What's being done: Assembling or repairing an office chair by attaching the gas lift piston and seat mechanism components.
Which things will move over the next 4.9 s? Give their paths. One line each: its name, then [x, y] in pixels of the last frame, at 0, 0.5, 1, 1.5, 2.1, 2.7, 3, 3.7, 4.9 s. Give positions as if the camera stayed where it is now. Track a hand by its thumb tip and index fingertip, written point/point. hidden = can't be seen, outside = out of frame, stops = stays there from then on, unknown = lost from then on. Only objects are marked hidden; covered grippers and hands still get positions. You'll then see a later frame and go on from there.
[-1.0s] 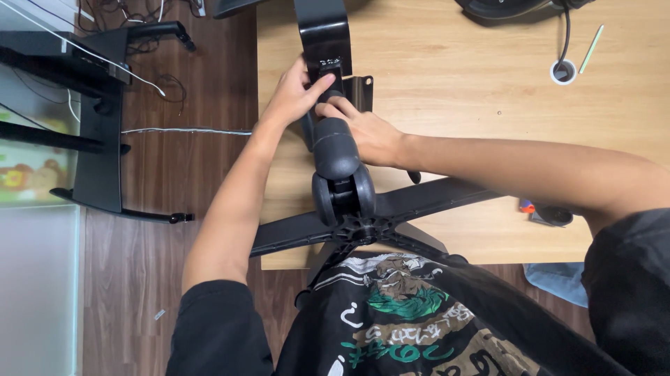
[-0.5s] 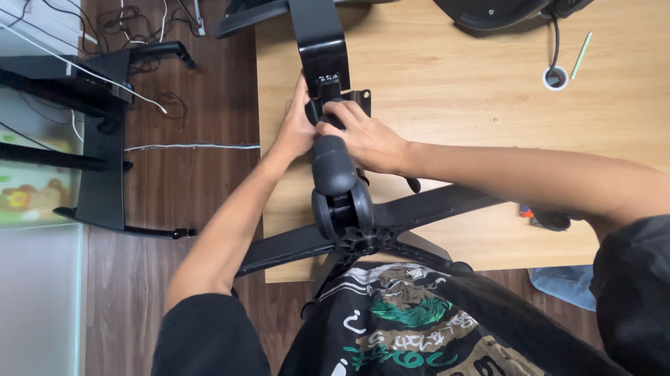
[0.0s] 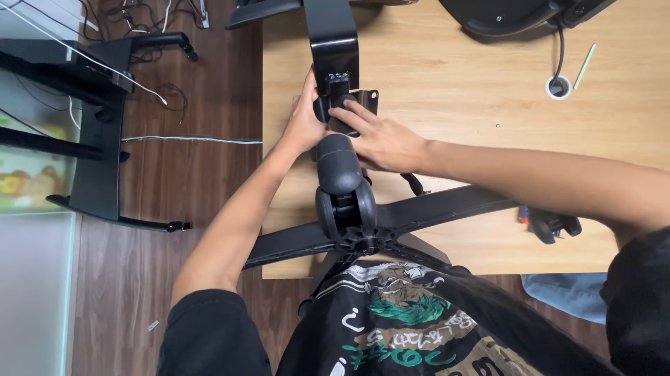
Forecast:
right hand: [352, 159]/[329, 132] [355, 159]/[337, 133] [361, 161]/[338, 131] [357, 162]/[333, 133] [361, 173]/[329, 130] [360, 164]/[335, 144] [376, 167]/[337, 146] [358, 175]/[336, 140] [358, 171]/[339, 144]

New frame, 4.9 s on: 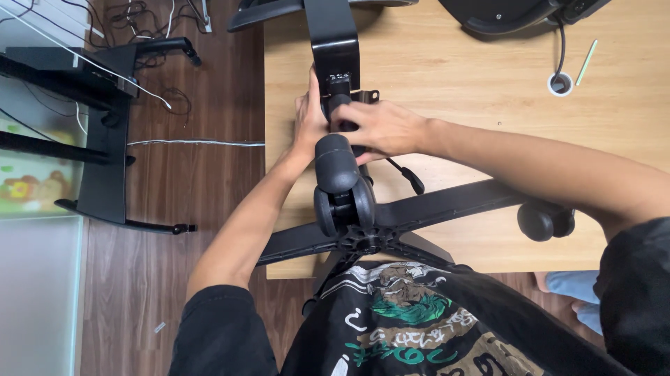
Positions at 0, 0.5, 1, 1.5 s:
right hand: [355, 170]/[336, 144] [353, 146]/[329, 138] [358, 149]/[325, 142] [344, 152]/[336, 124]

